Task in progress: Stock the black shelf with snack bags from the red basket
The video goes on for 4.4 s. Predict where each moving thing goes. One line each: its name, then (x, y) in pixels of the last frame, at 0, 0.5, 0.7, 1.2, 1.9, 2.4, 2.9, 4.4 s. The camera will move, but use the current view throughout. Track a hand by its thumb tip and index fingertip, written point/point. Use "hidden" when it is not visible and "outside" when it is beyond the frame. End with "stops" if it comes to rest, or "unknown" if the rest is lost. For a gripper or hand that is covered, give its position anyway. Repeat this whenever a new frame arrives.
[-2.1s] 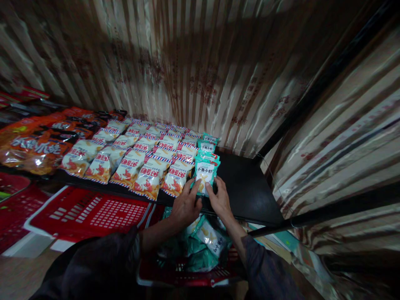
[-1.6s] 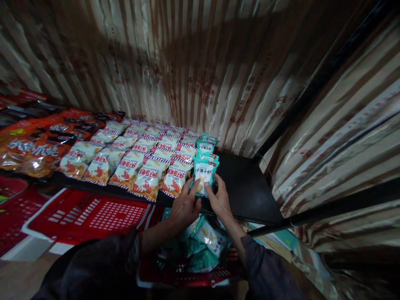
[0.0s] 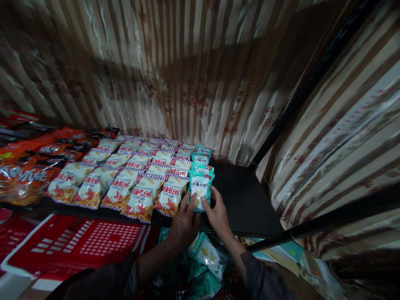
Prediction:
left hand: (194, 213)/(195, 193) (193, 214)/(195, 194) (194, 215)/(195, 193) (195, 220)/(197, 198) (186, 281)/(190, 265) (159, 278)/(164, 254) (169, 268)/(171, 256) (162, 268)/(169, 263)
right hand: (204, 198)/(210, 187) (203, 197)/(210, 186) (203, 198)/(210, 187) (209, 199)/(216, 187) (207, 271)/(212, 251) (197, 274)/(198, 257) (200, 271)/(199, 261) (200, 270)/(199, 260)

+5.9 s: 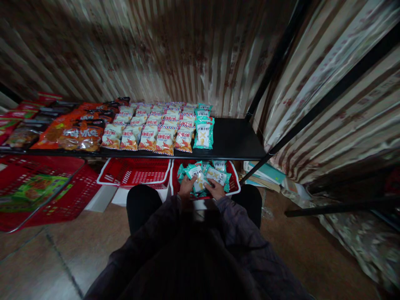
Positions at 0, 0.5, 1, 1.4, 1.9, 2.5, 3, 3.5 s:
right hand: (203, 183)/(204, 180) (206, 176)/(205, 174) (205, 177)/(206, 179) (206, 177)/(204, 178) (199, 183)/(201, 178) (210, 172)/(207, 174) (206, 169)/(207, 173) (206, 171)/(204, 173)

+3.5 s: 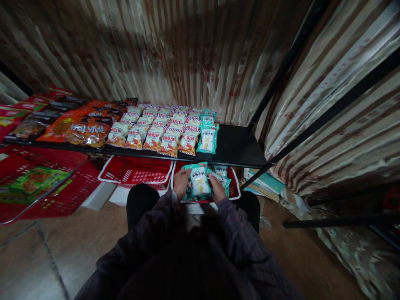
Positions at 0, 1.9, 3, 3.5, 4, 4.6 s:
teal and white snack bag: (199, 180) (209, 171) (201, 174) (199, 174) (203, 171) (210, 171)
left hand: (193, 168)/(190, 174) (208, 177)/(200, 166) (194, 164)/(195, 164) (190, 163)/(194, 164) (199, 167)/(200, 166) (211, 176)/(208, 169)
right hand: (208, 175)/(206, 177) (214, 182)/(216, 182) (211, 190)/(205, 191) (207, 183)/(210, 187) (209, 185)/(211, 187) (222, 179)/(223, 174)

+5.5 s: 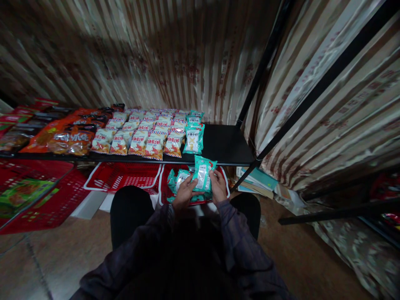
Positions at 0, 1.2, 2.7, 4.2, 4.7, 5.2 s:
teal and white snack bag: (203, 175) (211, 162) (194, 147) stops
left hand: (199, 178)/(200, 175) (208, 179)/(214, 170) (190, 157)/(187, 149) (191, 154)/(185, 145) (191, 152)/(182, 142) (190, 152)/(181, 140)
right hand: (211, 171)/(211, 171) (215, 167)/(213, 165) (196, 152)/(201, 147) (193, 147)/(199, 143) (205, 141)/(207, 138) (204, 134)/(200, 133)

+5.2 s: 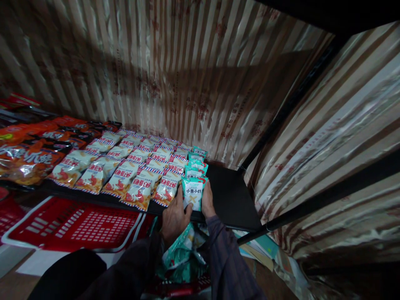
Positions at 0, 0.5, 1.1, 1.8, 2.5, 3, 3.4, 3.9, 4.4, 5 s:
white and orange snack bag with striped edges: (139, 192) (139, 192) (139, 192) (139, 192) (139, 192) (139, 190) (140, 184) (145, 183) (146, 182) (144, 184)
left hand: (188, 203)/(180, 185) (188, 203)/(180, 183) (188, 205)/(183, 187) (187, 208)/(183, 190) (164, 212)/(167, 197) (150, 202)/(142, 186) (148, 191)/(139, 177) (151, 193)/(147, 178) (153, 191)/(148, 177) (151, 194)/(146, 180)
right hand: (209, 181)/(203, 176) (210, 182)/(205, 177) (200, 197)/(203, 189) (196, 201)/(205, 191) (173, 221)/(178, 203) (156, 210)/(158, 195) (158, 207)/(159, 191) (156, 203)/(161, 189) (159, 205)/(161, 189) (157, 228)/(156, 209)

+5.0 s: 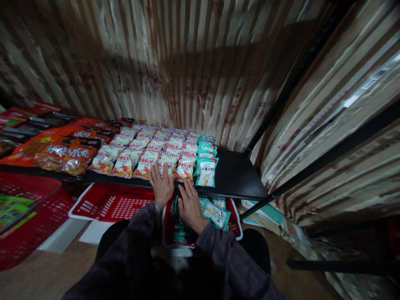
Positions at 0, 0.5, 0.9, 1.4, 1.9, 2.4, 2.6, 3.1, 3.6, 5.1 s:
teal and white snack bag: (216, 214) (216, 214) (208, 209) (210, 209) (211, 214) (208, 197) (208, 198) (205, 206) (204, 207) (224, 199)
left hand: (172, 174)/(166, 164) (184, 197)/(185, 186) unknown
right hand: (182, 200)/(178, 185) (196, 211)/(193, 199) (215, 219)/(217, 205) (218, 220)/(217, 208) (222, 212)/(212, 201) (216, 218)/(214, 208) (216, 215)/(217, 206) (215, 222)/(217, 208) (217, 216)/(218, 207) (236, 213)/(235, 211)

